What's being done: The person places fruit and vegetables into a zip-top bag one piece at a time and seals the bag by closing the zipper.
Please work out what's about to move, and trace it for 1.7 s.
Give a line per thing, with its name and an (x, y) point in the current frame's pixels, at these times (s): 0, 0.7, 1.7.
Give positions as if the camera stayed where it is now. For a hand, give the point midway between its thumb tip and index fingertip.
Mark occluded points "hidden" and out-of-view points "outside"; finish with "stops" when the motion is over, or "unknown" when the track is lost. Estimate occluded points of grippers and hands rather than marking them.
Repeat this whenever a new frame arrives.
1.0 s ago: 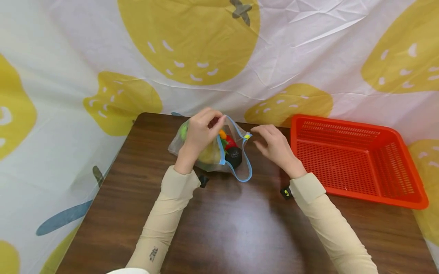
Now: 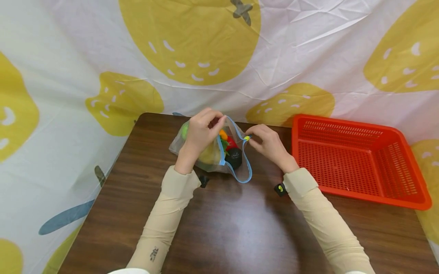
clear zip-top bag of fruit and vegetables: (215, 148) (220, 148) (232, 145)
left hand: (220, 120) (212, 116) (192, 160)
right hand: (243, 137) (246, 135) (261, 122)

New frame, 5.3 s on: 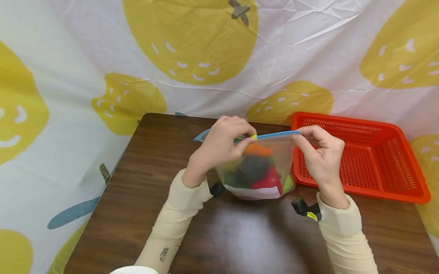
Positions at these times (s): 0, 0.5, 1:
left hand: (248, 139) (207, 139) (195, 134)
right hand: (287, 134) (300, 142) (303, 143)

